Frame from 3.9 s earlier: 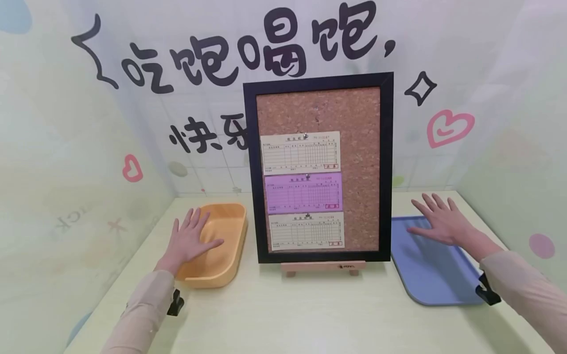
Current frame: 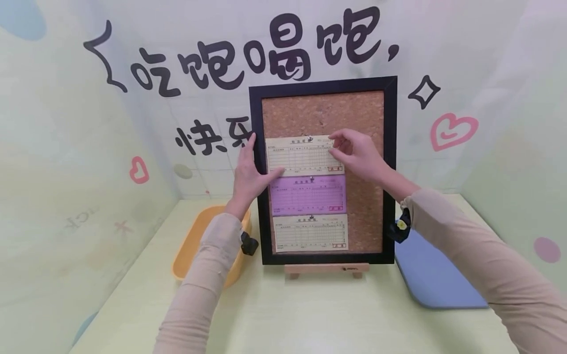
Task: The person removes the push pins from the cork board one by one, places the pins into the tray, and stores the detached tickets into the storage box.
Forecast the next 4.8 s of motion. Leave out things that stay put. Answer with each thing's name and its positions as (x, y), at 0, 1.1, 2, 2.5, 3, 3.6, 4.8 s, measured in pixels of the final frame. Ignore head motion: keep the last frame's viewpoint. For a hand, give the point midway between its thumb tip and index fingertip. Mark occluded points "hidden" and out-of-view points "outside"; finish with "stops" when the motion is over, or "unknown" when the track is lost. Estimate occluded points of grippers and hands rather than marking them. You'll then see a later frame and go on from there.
right hand: (321, 145) (303, 138) stops

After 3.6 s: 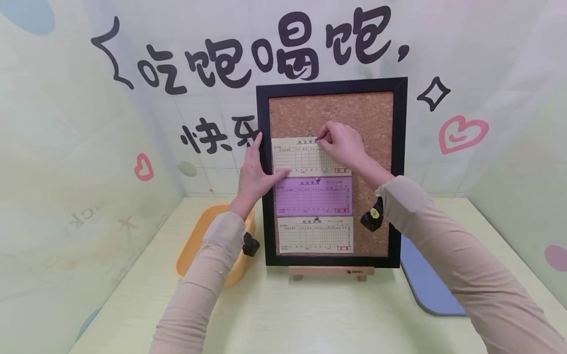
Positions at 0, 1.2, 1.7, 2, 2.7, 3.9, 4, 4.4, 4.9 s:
small dark push pin: (317, 140) (317, 139) (317, 139) (317, 140) (318, 141) (327, 145) stops
right hand: (312, 139) (311, 140) (310, 140) (310, 140) (311, 141) (320, 147) stops

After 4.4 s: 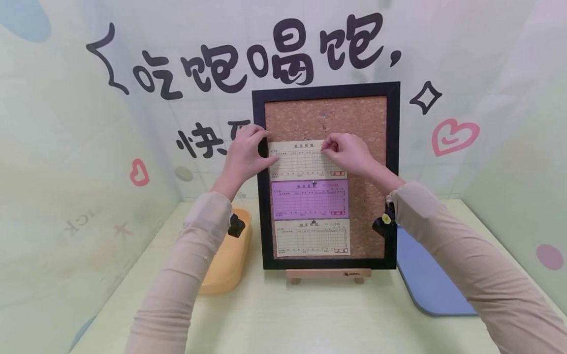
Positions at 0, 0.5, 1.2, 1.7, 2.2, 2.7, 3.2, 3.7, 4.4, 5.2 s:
cream paper ticket: (308, 159) (309, 160) (308, 160) (304, 161) (279, 159) (251, 177) (226, 201) (215, 221) (219, 239) (229, 246)
small dark push pin: (322, 149) (323, 149) (321, 147) (326, 153) (347, 173) (364, 192) (382, 210) (405, 222) (416, 248) (418, 261)
left hand: (267, 147) (272, 153) (269, 146) (263, 144) (236, 147) (206, 169) (182, 198) (171, 220) (179, 244) (202, 256)
right hand: (315, 151) (315, 150) (315, 148) (318, 154) (338, 173) (355, 192) (372, 212) (396, 225) (405, 247) (409, 259)

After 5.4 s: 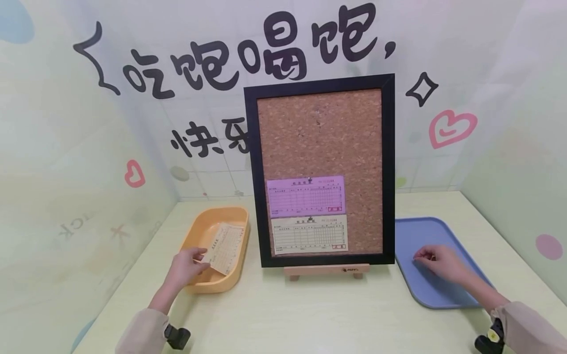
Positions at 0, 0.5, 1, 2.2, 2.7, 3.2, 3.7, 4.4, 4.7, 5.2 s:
left hand: (200, 258) (202, 262) (197, 261) (254, 201) (262, 193) stops
right hand: (406, 259) (407, 263) (413, 258) (372, 210) (345, 196) (322, 189) (306, 183) stops

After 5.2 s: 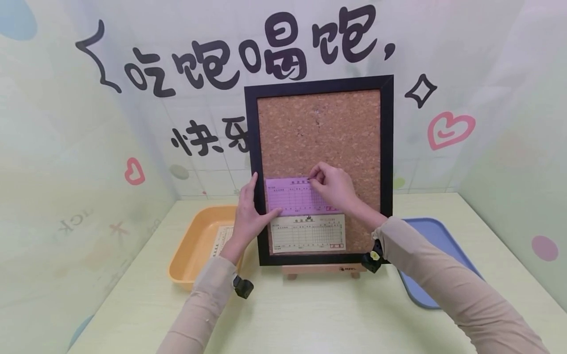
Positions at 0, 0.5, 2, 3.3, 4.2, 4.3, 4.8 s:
small dark push pin: (309, 179) (309, 180) (316, 184) (324, 193) stops
right hand: (304, 178) (303, 179) (309, 185) (317, 195) stops

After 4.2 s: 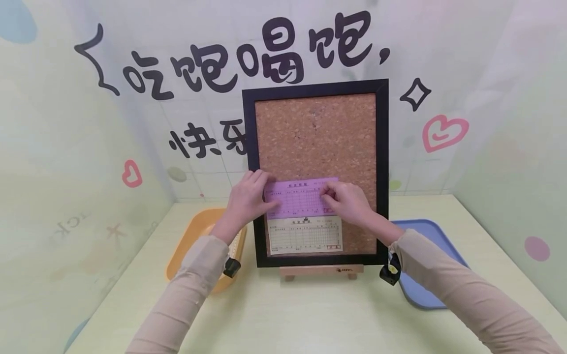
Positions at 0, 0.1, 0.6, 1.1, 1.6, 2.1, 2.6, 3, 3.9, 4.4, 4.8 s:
purple paper ticket: (302, 199) (302, 198) (302, 199) (301, 197) (296, 193) (271, 194) (231, 217) (207, 227) (215, 245) (216, 250) (218, 252)
small dark push pin: (321, 195) (321, 194) (320, 194) (322, 194) (338, 202) (362, 210) (388, 217) (400, 227) (412, 250) (415, 266) (412, 276)
left hand: (269, 191) (269, 192) (264, 190) (262, 189) (255, 190) (228, 195) (189, 221) (168, 240) (185, 256) (191, 264) (193, 265)
right hand: (314, 197) (314, 197) (312, 195) (314, 196) (331, 203) (355, 212) (381, 220) (392, 230) (404, 250) (407, 266) (403, 275)

